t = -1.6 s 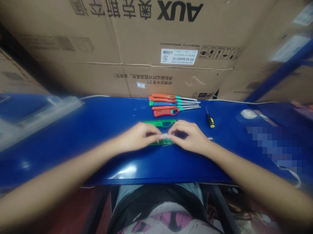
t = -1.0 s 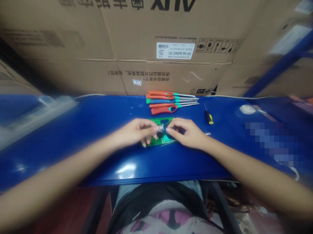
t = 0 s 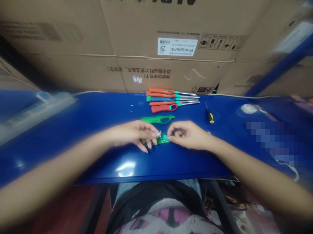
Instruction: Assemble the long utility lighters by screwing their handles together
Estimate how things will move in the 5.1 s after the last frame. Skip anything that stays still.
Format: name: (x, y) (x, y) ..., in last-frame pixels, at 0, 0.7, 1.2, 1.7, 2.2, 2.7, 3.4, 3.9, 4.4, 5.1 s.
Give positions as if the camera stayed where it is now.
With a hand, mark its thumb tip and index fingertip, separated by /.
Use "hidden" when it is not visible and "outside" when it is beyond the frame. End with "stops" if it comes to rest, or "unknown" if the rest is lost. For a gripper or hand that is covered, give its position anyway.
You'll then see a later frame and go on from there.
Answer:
clear lighter fuel tank with valve: (156, 135) (159, 136) (159, 137) (162, 135) (162, 133) (163, 134) (163, 134) (163, 133) (163, 131) (163, 130)
left hand: (161, 138)/(159, 137) (163, 139)/(162, 139) (163, 139)/(162, 139) (165, 136)/(164, 136) (166, 134)/(163, 136) (164, 133)/(162, 138) (165, 134)/(164, 138) (165, 132)/(164, 136) stops
right hand: (168, 140)/(170, 138) (165, 140)/(167, 138) (166, 141)/(167, 138) (166, 138)/(169, 135) (168, 133)/(168, 133) (167, 133)/(169, 134) (167, 135)/(167, 135) (165, 132)/(168, 134) (166, 129)/(170, 130) (166, 128)/(170, 130)

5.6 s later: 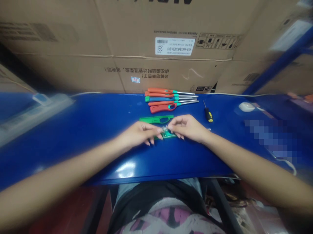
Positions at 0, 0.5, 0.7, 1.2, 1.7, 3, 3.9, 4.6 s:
clear lighter fuel tank with valve: (163, 130) (163, 131) (164, 130) (163, 131) (163, 130) (158, 134) (157, 135) (156, 136)
left hand: (165, 131)/(164, 135) (164, 133)/(163, 138) (164, 131)/(163, 137) (163, 132)/(164, 138) (162, 130)/(162, 136) (157, 136)/(157, 136) (154, 138)/(156, 136) (151, 140)/(155, 139)
right hand: (165, 129)/(170, 130) (165, 131)/(169, 131) (165, 130)/(169, 130) (165, 131)/(169, 131) (166, 129)/(169, 130) (167, 129)/(166, 128) (168, 133)/(166, 134) (168, 140)/(162, 137)

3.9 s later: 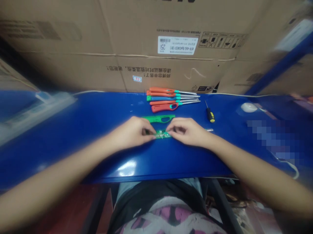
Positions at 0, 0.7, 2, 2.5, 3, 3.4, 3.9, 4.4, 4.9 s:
green handle cover half: (158, 119) (158, 119) (163, 116) (162, 124) (163, 128) stops
left hand: (155, 138)/(157, 136) (153, 139)/(156, 138) (149, 122)/(155, 115) (154, 129)/(160, 121) (156, 135)/(160, 127) (158, 135)/(158, 130) (158, 139)/(159, 132) (156, 139)/(157, 133) (159, 136)/(156, 134)
right hand: (170, 133)/(167, 133) (170, 139)/(163, 136) (176, 120)/(179, 120) (173, 123)/(171, 120) (172, 127)/(170, 127) (172, 131)/(167, 126) (171, 137)/(164, 128) (169, 137)/(164, 129) (172, 133)/(171, 133)

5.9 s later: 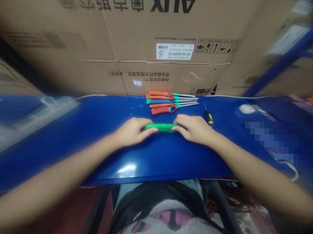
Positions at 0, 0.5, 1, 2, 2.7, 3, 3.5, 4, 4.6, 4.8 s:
green utility lighter body with metal nozzle: (166, 128) (166, 129) (166, 130) (168, 127) (169, 130) (170, 132) (167, 135) (178, 136) (180, 135) (180, 135)
green handle cover half: (162, 127) (161, 127) (161, 130) (163, 127) (164, 130) (167, 132) (166, 135) (175, 137) stops
black and yellow screwdriver: (208, 116) (208, 116) (208, 116) (208, 116) (208, 110) (170, 107) (144, 115) (185, 100) (185, 111) (185, 111)
tiny silver screw: hidden hidden hidden hidden (131, 114) (131, 114) (129, 115) (156, 115) (161, 135) (161, 136)
left hand: (157, 130)/(153, 130) (158, 134)/(157, 124) (159, 135)/(154, 134) (155, 131)/(154, 126) (152, 136)/(157, 130) (154, 139)/(160, 133) (157, 143)/(164, 134) (165, 146)/(169, 134) (165, 143)/(167, 132) (166, 142)/(166, 137)
right hand: (173, 127)/(176, 128) (173, 124)/(173, 128) (171, 131)/(170, 131) (178, 127)/(176, 125) (206, 113)/(207, 108) (175, 107)/(167, 105) (146, 114)/(140, 114) (182, 94)/(182, 100) (186, 92)/(184, 109) (186, 92)/(183, 109)

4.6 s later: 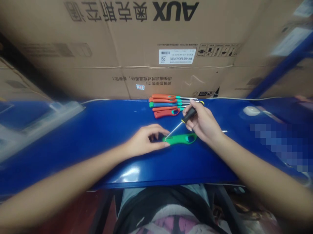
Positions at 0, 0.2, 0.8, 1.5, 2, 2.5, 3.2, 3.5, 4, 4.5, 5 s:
green utility lighter body with metal nozzle: (184, 138) (185, 138) (184, 139) (184, 139) (183, 139) (179, 139) (177, 139) (176, 140) (176, 140) (187, 136) (186, 137)
green handle cover half: (179, 138) (180, 138) (179, 139) (180, 139) (179, 139) (176, 139) (174, 140) (173, 140) (174, 140) (183, 136) (182, 137)
black and yellow screwdriver: (189, 114) (189, 115) (188, 114) (186, 118) (190, 116) (185, 118) (179, 121) (177, 122) (175, 121) (188, 114) (185, 116)
left hand: (169, 146)/(170, 135) (170, 145)/(170, 140) (168, 142)/(169, 141) (166, 144)/(167, 145) (169, 147)/(169, 148) (168, 148)/(172, 137) (167, 148)/(173, 137) (167, 148)/(173, 138) (168, 147)/(173, 138) (177, 145)/(181, 134) (177, 146)/(182, 136)
right hand: (190, 96)/(187, 112) (189, 96)/(186, 112) (189, 96)/(187, 111) (182, 105)/(184, 116) (179, 124)/(187, 96) (174, 129)/(190, 103) (171, 132)/(181, 107) (170, 133)/(178, 109) (169, 130)/(173, 106) (178, 111)/(177, 100) (187, 112)/(177, 99)

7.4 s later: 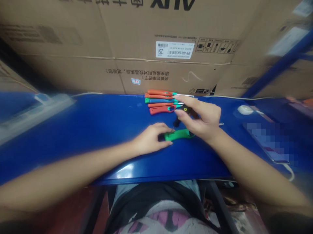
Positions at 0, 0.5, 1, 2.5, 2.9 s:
black and yellow screwdriver: (181, 115) (177, 110) (176, 111) (177, 114) (181, 117)
right hand: (177, 111)/(171, 98) (181, 105)/(169, 96) (173, 112)/(168, 101) (173, 116)/(166, 106) (173, 116)/(168, 108)

